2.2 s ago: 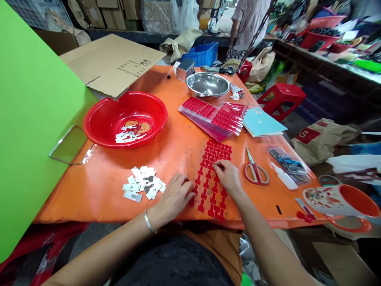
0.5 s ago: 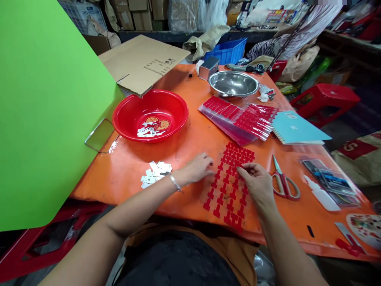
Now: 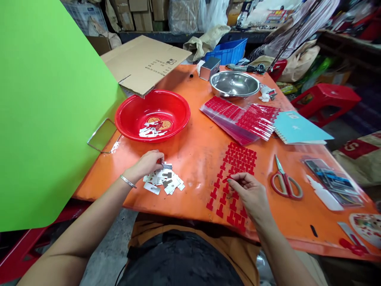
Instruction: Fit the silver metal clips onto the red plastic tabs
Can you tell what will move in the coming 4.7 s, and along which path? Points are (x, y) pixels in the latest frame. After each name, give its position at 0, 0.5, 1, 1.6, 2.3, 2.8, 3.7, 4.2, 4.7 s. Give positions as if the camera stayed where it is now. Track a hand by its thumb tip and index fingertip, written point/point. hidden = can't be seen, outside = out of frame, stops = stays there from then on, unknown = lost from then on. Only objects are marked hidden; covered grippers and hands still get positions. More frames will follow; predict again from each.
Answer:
red plastic tab: (226, 180) (228, 182) (223, 184) (218, 185) (213, 185) (213, 184) (216, 183) (217, 184) (210, 179)
silver metal clip: (166, 165) (191, 164) (202, 174) (210, 184) (210, 183) (210, 183) (212, 185) (214, 187) (208, 181)
left hand: (161, 165)/(162, 165) (186, 166)/(187, 169) (208, 180)/(205, 176) (217, 189)/(212, 184) (217, 190)/(217, 184) (215, 188)/(216, 184) (218, 188)/(219, 185) (218, 189)/(220, 186) (209, 177)/(209, 179)
right hand: (228, 178)/(233, 179) (228, 182)/(232, 182) (223, 185)/(228, 185) (217, 185)/(223, 185) (214, 185)/(217, 186) (213, 185)/(216, 185) (219, 182)/(220, 184) (218, 182)/(228, 178) (215, 179)/(211, 178)

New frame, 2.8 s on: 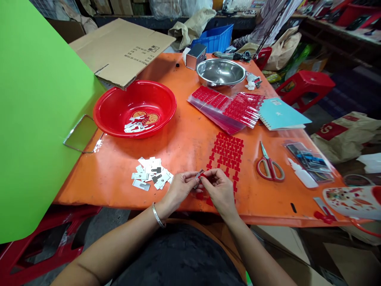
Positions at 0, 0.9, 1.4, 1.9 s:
left hand: (203, 179)/(204, 175) (206, 178)/(207, 175) (206, 180)/(208, 176) (196, 169)/(197, 170)
right hand: (201, 175)/(204, 176) (206, 172)/(208, 175) (205, 172)/(215, 168) (202, 170)/(199, 169)

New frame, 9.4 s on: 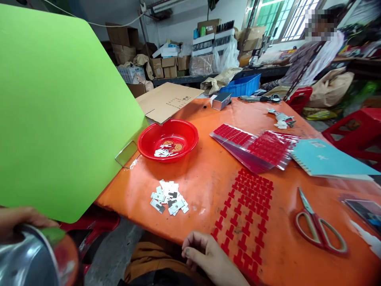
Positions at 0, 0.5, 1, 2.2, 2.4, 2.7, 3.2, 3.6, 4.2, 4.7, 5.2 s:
stainless steel bowl: hidden (190, 110) (211, 114) (206, 118) stops
red plastic tab: hidden hidden hidden hidden hidden (247, 198) (252, 213) (226, 216) (227, 221) (234, 217) (213, 210)
silver metal clip: hidden hidden hidden hidden hidden hidden hidden hidden (167, 182) (205, 213) (207, 212)
right hand: (184, 252)/(184, 251) (198, 254)/(199, 253) (221, 247)/(221, 251) (251, 199)/(250, 200) (250, 198)/(248, 198) (249, 198)/(248, 201) (250, 211)/(260, 212) (223, 216)/(232, 219) (224, 221)/(233, 224) (233, 217)/(239, 220) (218, 227)/(223, 205)

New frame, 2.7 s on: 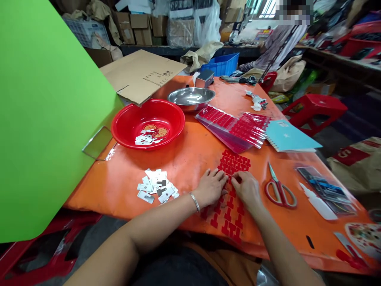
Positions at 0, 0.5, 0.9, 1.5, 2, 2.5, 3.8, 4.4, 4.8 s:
red plastic tab: (231, 177) (239, 191) (217, 199) (218, 203) (224, 198) (204, 195) (213, 197) (209, 199) (209, 199)
silver metal clip: hidden hidden hidden (154, 173) (196, 197) (197, 196) (203, 199) stops
left hand: (229, 191)/(227, 176) (200, 180)/(200, 177) (144, 174)/(147, 173) (150, 170)/(148, 172) (193, 200)/(191, 196) (194, 196)/(194, 197) (210, 206)/(207, 198) (214, 206)/(210, 199) (214, 205)/(210, 198)
right hand: (233, 177)/(232, 179) (238, 190)/(245, 189) (215, 200)/(222, 200) (216, 203)/(223, 203) (224, 198)/(228, 200) (210, 208)/(214, 189) (213, 198)/(218, 199) (207, 200)/(213, 200) (208, 200)/(212, 201)

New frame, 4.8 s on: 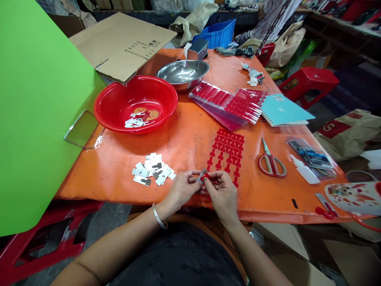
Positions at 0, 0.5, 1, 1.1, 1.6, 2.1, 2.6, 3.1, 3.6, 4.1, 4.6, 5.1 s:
red plastic tab: (206, 176) (205, 176) (204, 177) (204, 177) (208, 173) (208, 175) (208, 175) (137, 116) hidden hidden hidden hidden
silver metal clip: (202, 174) (203, 174) (203, 174) (203, 174) (205, 177) (206, 179) (206, 180) (135, 117) hidden hidden hidden hidden
red plastic tab: hidden hidden hidden hidden hidden hidden hidden hidden hidden (235, 157) (248, 159) (221, 181)
left hand: (211, 180)/(206, 175) (212, 181)/(208, 176) (206, 178)/(206, 176) (206, 178)/(206, 176) (210, 179)/(208, 177) (210, 182)/(211, 179) (206, 178)/(211, 175) (131, 117)/(132, 116) (219, 167)/(220, 163) (234, 173)/(230, 155) (235, 174)/(232, 155) (155, 166)/(155, 164)
right hand: (204, 177)/(209, 177) (205, 178)/(207, 178) (205, 180)/(205, 179) (207, 180)/(206, 179) (212, 174)/(212, 176) (211, 174)/(216, 173) (211, 175)/(208, 176) (241, 173)/(240, 175) (239, 157)/(235, 158) (237, 156)/(233, 158) (250, 160)/(251, 160) (224, 180)/(230, 181)

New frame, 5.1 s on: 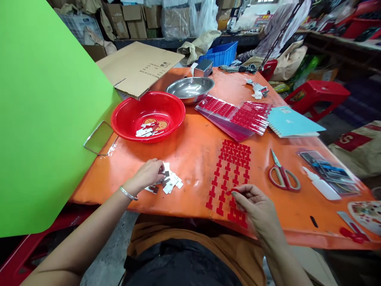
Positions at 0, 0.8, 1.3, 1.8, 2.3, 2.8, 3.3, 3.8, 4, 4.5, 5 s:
red plastic tab: (230, 191) (208, 197) (209, 197) (208, 198) (207, 198) (209, 196) (213, 191) (213, 191) (214, 192) (216, 194) (154, 114)
silver metal clip: hidden (204, 195) (205, 196) (205, 198) (204, 198) (207, 195) (210, 195) (211, 195) (211, 195) (214, 198) (151, 115)
left hand: (163, 174)/(163, 172) (211, 201)/(209, 191) (211, 207)/(214, 193) (213, 208)/(215, 195) (213, 204)/(215, 193) (215, 198)/(214, 191) (217, 198)/(217, 191) (217, 198)/(217, 191) (216, 197)/(218, 189) (222, 205)/(222, 197) (153, 116)/(151, 113)
right hand: (232, 191)/(239, 192) (209, 195)/(213, 195) (211, 196)/(214, 196) (210, 197)/(213, 197) (210, 196)/(213, 197) (213, 198)/(213, 197) (217, 192)/(218, 194) (216, 190)/(218, 193) (215, 190)/(218, 191) (216, 190)/(215, 196) (250, 173)/(249, 176)

